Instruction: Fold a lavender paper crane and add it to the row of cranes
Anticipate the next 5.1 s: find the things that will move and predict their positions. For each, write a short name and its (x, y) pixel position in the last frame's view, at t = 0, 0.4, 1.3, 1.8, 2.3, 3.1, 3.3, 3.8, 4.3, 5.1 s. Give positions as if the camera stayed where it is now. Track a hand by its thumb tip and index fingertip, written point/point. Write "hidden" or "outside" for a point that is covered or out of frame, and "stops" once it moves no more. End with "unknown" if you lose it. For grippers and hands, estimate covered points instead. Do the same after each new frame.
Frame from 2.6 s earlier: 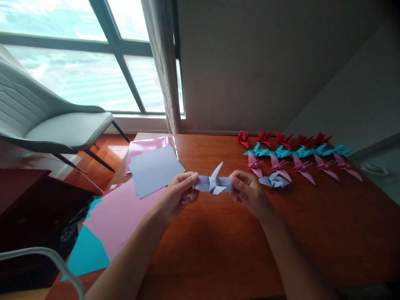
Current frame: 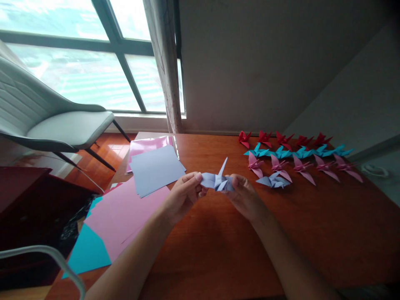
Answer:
lavender paper crane: (219, 182) (216, 170) (214, 185) (218, 192) (214, 194) (215, 192) stops
left hand: (203, 175)/(203, 186) (196, 168)/(195, 172) (208, 177)/(207, 181) (214, 184)/(211, 188) (214, 180)/(211, 186) (215, 184)/(216, 183) (216, 185)/(216, 184) (211, 181)/(211, 184) (213, 187)/(217, 186) (214, 187)/(215, 186)
right hand: (233, 178)/(229, 188) (224, 178)/(222, 179) (227, 174)/(224, 181) (226, 177)/(226, 176) (226, 181)/(223, 181) (224, 177)/(221, 177) (224, 177)/(222, 176) (230, 175)/(228, 172) (219, 185)/(218, 184) (221, 185)/(218, 185)

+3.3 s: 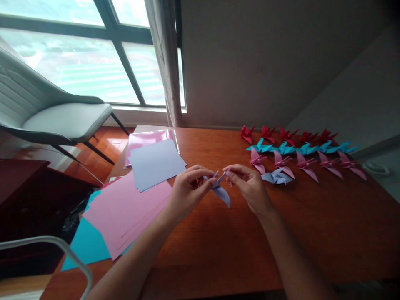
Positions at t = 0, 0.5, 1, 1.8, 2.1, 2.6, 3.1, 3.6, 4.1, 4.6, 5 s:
lavender paper crane: (217, 187) (215, 183) (217, 185) (217, 185) (217, 185) (218, 187) (219, 188) (220, 192) (221, 194) stops
left hand: (218, 180)/(218, 179) (213, 176)/(213, 180) (215, 182)/(218, 181) (215, 183)/(217, 181) (215, 181)/(216, 180) (215, 181)/(217, 181) (216, 181)/(217, 182) (216, 183)/(220, 182) (218, 184)/(221, 186) stops
right hand: (226, 172)/(224, 171) (232, 170)/(230, 167) (221, 181)/(220, 180) (223, 181)/(220, 180) (221, 181)/(217, 179) (222, 181)/(216, 179) (221, 181)/(218, 182) (219, 184)/(217, 183) (222, 182)/(219, 182) (220, 182)/(219, 184) (221, 183)/(220, 180)

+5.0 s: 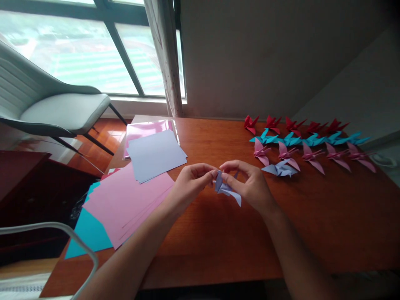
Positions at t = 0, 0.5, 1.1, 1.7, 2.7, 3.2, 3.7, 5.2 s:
left hand: (222, 172)/(222, 178) (221, 172)/(218, 181) (220, 175)/(219, 178) (221, 173)/(220, 181) (222, 177)/(215, 184) (218, 169)/(214, 178) (223, 179)/(219, 184) (218, 174)/(216, 181)
right hand: (223, 175)/(221, 172) (223, 177)/(220, 171) (223, 175)/(222, 177) (226, 173)/(225, 177) (220, 176)/(219, 180) (225, 172)/(226, 177) (222, 175)/(225, 182) (226, 182)/(227, 185)

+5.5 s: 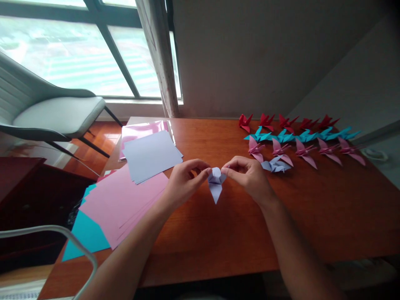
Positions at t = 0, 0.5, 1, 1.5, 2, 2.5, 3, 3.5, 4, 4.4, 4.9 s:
lavender paper crane: (216, 182) (216, 182) (215, 174) (214, 179) (221, 177) (221, 177) (224, 178) (297, 174) (322, 182) (332, 184) (350, 181)
left hand: (213, 170)/(212, 176) (209, 170)/(207, 178) (209, 166)/(208, 171) (209, 164)/(207, 169) (216, 173)/(217, 179) (211, 169)/(212, 176) (213, 170)/(212, 177) stops
right hand: (222, 169)/(223, 173) (221, 169)/(221, 171) (226, 162)/(225, 165) (226, 166)/(223, 166) (226, 161)/(220, 162) (229, 161)/(226, 160) (229, 183)/(230, 185) (298, 178)/(296, 180) (325, 189)/(324, 191) (338, 189)/(338, 187) (308, 167)/(307, 160)

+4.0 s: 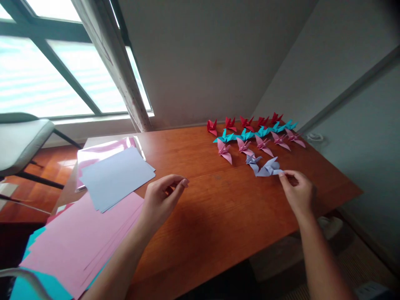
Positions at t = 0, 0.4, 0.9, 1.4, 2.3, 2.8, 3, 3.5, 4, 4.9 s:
lavender paper crane: (269, 170) (278, 169) (281, 166) (281, 166) (281, 166) (281, 166) (281, 166) (281, 166) (281, 166) (270, 160)
lavender paper crane: (253, 163) (253, 163) (253, 163) (252, 161) (244, 161) stops
right hand: (281, 174)/(281, 175) (290, 172)/(290, 170) (266, 159)/(264, 153) (261, 159)/(258, 157) (252, 162)/(252, 166) (251, 161)/(251, 164) (251, 160)/(250, 163) (256, 160)/(254, 163) (296, 168)/(294, 165) (281, 163)/(278, 165)

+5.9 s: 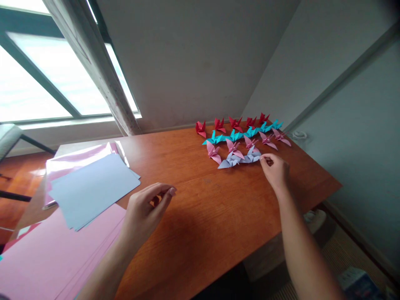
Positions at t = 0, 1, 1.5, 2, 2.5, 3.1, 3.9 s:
right hand: (262, 157)/(260, 159) (262, 159)/(260, 160) (238, 165)/(236, 163) (237, 165)/(236, 168) (250, 161)/(247, 164) (261, 159)/(260, 158) (267, 158)/(265, 159)

